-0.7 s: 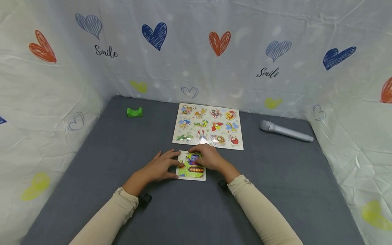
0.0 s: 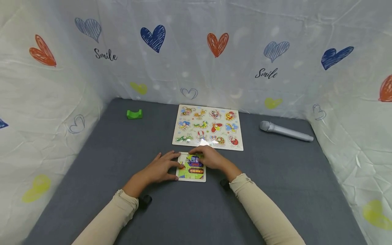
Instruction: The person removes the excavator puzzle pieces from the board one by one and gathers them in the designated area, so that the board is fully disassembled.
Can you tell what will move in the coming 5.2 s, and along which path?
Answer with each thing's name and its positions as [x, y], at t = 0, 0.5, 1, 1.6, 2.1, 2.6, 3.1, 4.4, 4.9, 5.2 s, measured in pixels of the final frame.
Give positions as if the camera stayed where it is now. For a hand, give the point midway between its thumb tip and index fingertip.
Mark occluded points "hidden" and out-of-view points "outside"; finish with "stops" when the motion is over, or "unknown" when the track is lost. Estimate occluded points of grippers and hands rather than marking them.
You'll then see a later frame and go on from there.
green and blue jigsaw piece with cab window: [192, 159] [193, 157] [193, 158] [195, 153] [224, 160] stops
green jigsaw corner piece with blue cab edge: [200, 160] [200, 160] [200, 160] [200, 160] [200, 160] [200, 160] [200, 160] [197, 159] [207, 156] [235, 159]
right hand: [192, 156] [192, 156] [189, 157] [194, 152] [222, 156] [212, 155] [196, 159] [194, 162] [203, 152] [230, 154]

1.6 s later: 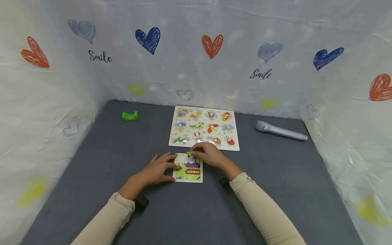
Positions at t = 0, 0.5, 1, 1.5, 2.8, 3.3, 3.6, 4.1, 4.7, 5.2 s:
green and blue jigsaw piece with cab window: [191, 154] [220, 160] [217, 160] stops
green jigsaw corner piece with blue cab edge: [198, 160] [198, 160] [198, 160] [198, 160] [193, 159] [203, 156] [231, 159] stops
right hand: [190, 153] [219, 157] [208, 156] [193, 160] [191, 163] [199, 152] [226, 154] [227, 158] [188, 160] [179, 165]

